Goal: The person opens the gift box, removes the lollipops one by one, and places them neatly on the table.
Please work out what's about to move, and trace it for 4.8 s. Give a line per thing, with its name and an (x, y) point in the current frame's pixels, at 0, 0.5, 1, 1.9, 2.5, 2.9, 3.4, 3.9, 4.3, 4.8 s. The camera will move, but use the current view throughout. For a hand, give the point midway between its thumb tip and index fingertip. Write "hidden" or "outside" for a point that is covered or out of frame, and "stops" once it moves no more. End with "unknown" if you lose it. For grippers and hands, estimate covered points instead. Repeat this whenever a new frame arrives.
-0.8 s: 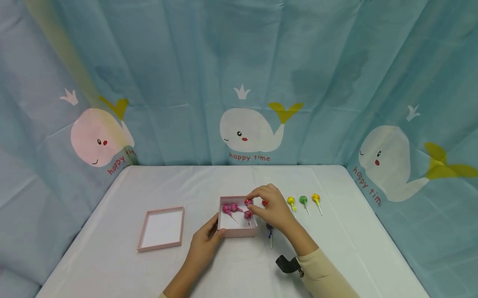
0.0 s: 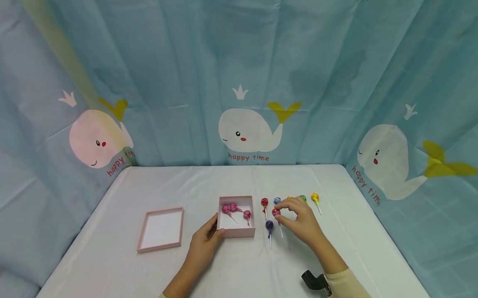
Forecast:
pink lollipop: (276, 213) (281, 218) (281, 222) stops
right hand: (271, 215) (276, 219) (277, 223) (277, 224) (277, 212) (266, 203) (243, 196) (226, 200) (222, 207) (220, 211)

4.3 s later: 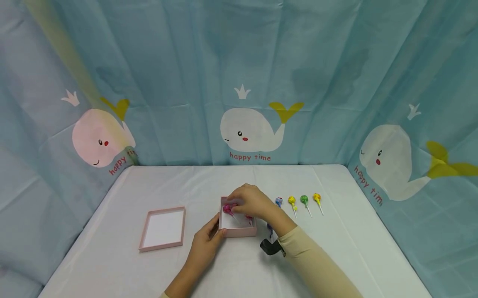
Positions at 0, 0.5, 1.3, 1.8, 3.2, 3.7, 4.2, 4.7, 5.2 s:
pink lollipop: (227, 209) (227, 209) (225, 212) (225, 216) (237, 198) (252, 200) (272, 206) (290, 208) (299, 211)
right hand: (223, 207) (222, 210) (220, 213) (218, 217) (230, 200) (246, 202) (267, 209) (286, 210) (295, 213)

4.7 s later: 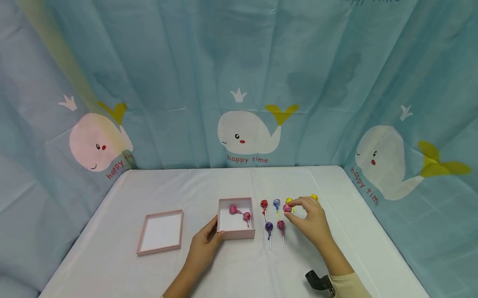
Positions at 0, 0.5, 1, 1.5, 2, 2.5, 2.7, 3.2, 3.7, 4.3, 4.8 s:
pink lollipop: (288, 209) (297, 212) (298, 220) (297, 224) stops
right hand: (283, 212) (293, 214) (295, 223) (293, 228) (293, 228) (292, 227) (293, 224) (288, 214) (268, 200) (241, 197) (233, 205)

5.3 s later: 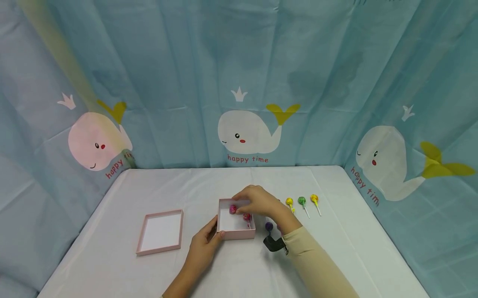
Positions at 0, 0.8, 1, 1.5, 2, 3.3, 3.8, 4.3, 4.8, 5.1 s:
pink lollipop: (233, 209) (233, 209) (233, 209) (232, 210) (232, 211) (230, 211) (230, 201) (240, 197) (257, 201) (270, 203)
right hand: (229, 208) (226, 214) (226, 214) (225, 213) (225, 212) (222, 213) (222, 202) (233, 199) (250, 203) (263, 205)

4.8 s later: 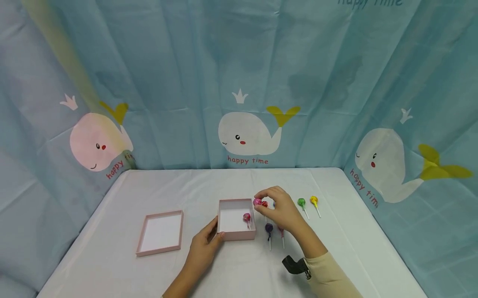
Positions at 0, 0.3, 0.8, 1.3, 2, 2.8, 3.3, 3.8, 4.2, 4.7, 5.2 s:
pink lollipop: (257, 202) (270, 204) (290, 208) (302, 212) (307, 217) (310, 224) stops
right hand: (250, 204) (263, 206) (284, 210) (296, 212) (302, 217) (303, 226) (305, 225) (305, 224) (307, 222) (309, 217) (305, 212)

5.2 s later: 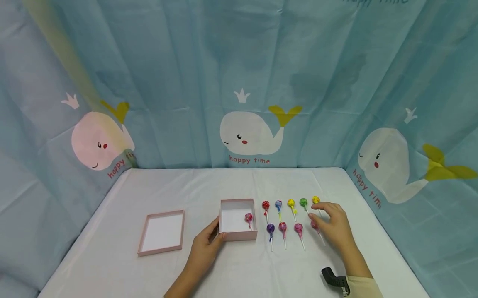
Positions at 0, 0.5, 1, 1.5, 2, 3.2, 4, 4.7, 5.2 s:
pink lollipop: (249, 218) (249, 218) (249, 218) (249, 218) (249, 218) (247, 215) (244, 214) (238, 207) (243, 201)
right hand: (307, 213) (287, 203) (264, 197) (243, 202) (238, 209) (243, 220) (238, 216) (231, 210) (235, 203)

